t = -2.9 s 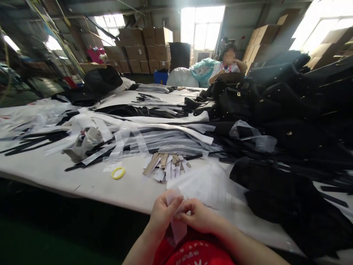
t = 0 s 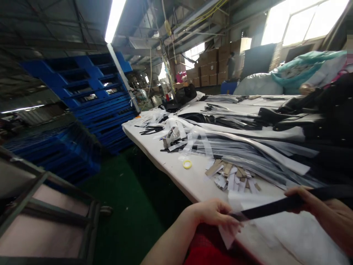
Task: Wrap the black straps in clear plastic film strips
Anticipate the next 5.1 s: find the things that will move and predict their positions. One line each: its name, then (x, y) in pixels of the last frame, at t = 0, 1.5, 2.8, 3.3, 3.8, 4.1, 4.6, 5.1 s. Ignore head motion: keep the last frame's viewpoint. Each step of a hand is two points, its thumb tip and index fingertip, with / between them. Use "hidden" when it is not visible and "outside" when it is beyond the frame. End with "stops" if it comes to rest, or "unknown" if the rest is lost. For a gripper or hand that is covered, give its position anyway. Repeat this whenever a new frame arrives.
clear plastic film sleeve: (228, 233) (204, 234) (332, 219) (333, 191) (351, 192) hidden hidden hidden
black strap: (312, 195) (237, 217) (332, 219) (333, 191) (351, 192) hidden hidden hidden
clear plastic film sleeve: outside outside outside outside outside (283, 178) (241, 209) (203, 237)
left hand: (239, 225)/(241, 228) (236, 215)/(229, 228) (223, 184)/(221, 185) (306, 196)/(300, 194) outside (253, 167)/(248, 168) unknown
right hand: (294, 189)/(286, 193) (259, 199)/(247, 196) unknown

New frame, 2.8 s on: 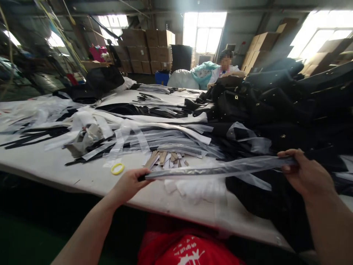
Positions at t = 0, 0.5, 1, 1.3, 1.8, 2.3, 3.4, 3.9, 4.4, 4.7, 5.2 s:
clear plastic film sleeve: (218, 169) (220, 151) (224, 150) hidden hidden hidden hidden hidden hidden hidden hidden
black strap: (218, 169) (220, 151) (224, 150) hidden hidden hidden hidden hidden hidden hidden hidden
clear plastic film sleeve: (251, 180) (251, 180) (244, 160) (189, 157) (165, 199) (133, 253) (163, 208) (168, 211) (173, 213) (177, 228) (162, 232)
black strap: hidden hidden hidden hidden hidden hidden hidden (221, 141) (199, 154) (190, 160) (214, 169)
left hand: (154, 179)/(153, 180) (208, 161)/(206, 160) (235, 162)/(233, 164) (176, 153)/(173, 154) unknown
right hand: (294, 148)/(286, 156) (268, 157)/(267, 156) (264, 175)/(259, 175) (213, 183)/(212, 172) (191, 178)/(189, 173) (145, 222)/(146, 225) (169, 206)/(169, 209) (216, 140)/(215, 142) (192, 175)/(193, 180) (175, 188)/(168, 196) (201, 175)/(192, 178)

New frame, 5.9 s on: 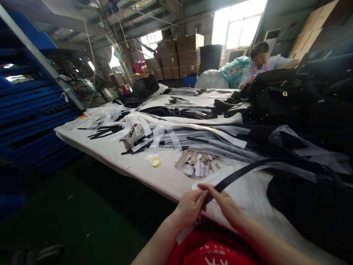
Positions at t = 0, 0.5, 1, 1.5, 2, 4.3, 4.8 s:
clear plastic film sleeve: (185, 233) (176, 233) (193, 214) (196, 212) (248, 179) (254, 158) hidden
black strap: (245, 169) (222, 186) (214, 192) (214, 194) (248, 179) (254, 158) hidden
left hand: (205, 193)/(205, 208) (207, 192)/(201, 208) (213, 188)/(210, 205) (224, 192)/(219, 190) (204, 186)/(197, 187) unknown
right hand: (215, 182)/(206, 180) (224, 176)/(213, 172) (227, 171)/(214, 171) (231, 175)/(222, 188) outside unknown

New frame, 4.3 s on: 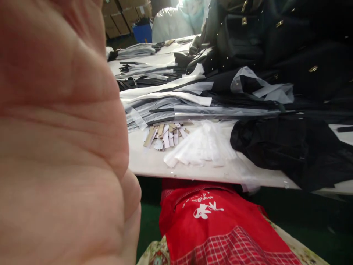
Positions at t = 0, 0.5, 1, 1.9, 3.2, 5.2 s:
clear plastic film sleeve: hidden (250, 179) (233, 143) (198, 160) (126, 205) hidden

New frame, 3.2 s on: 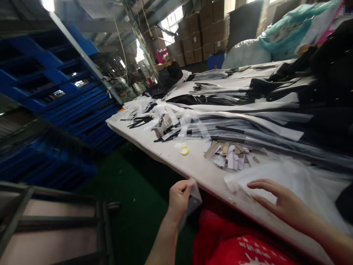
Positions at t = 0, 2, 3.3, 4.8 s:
clear plastic film sleeve: (191, 202) hidden (222, 205) (235, 195)
black strap: hidden hidden (298, 171) (257, 182)
right hand: (250, 196)/(245, 188) (261, 195)/(253, 191) (274, 171)/(257, 168) (283, 164)/(258, 163)

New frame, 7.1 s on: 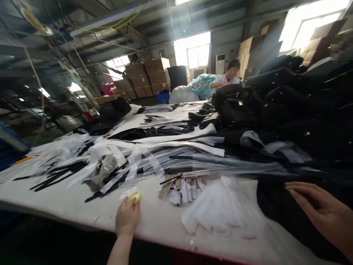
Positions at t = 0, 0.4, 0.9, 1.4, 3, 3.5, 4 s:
clear plastic film sleeve: hidden hidden (268, 226) (272, 227) (249, 244) (152, 258) hidden
left hand: (135, 202)/(134, 198) (192, 192)/(188, 180) (270, 234)/(268, 227) (255, 210)/(254, 217) (235, 220)/(242, 216) (155, 233)/(157, 238) unknown
right hand: (289, 194)/(285, 189) (242, 164)/(240, 165) (249, 173)/(246, 175) (270, 192)/(262, 188) unknown

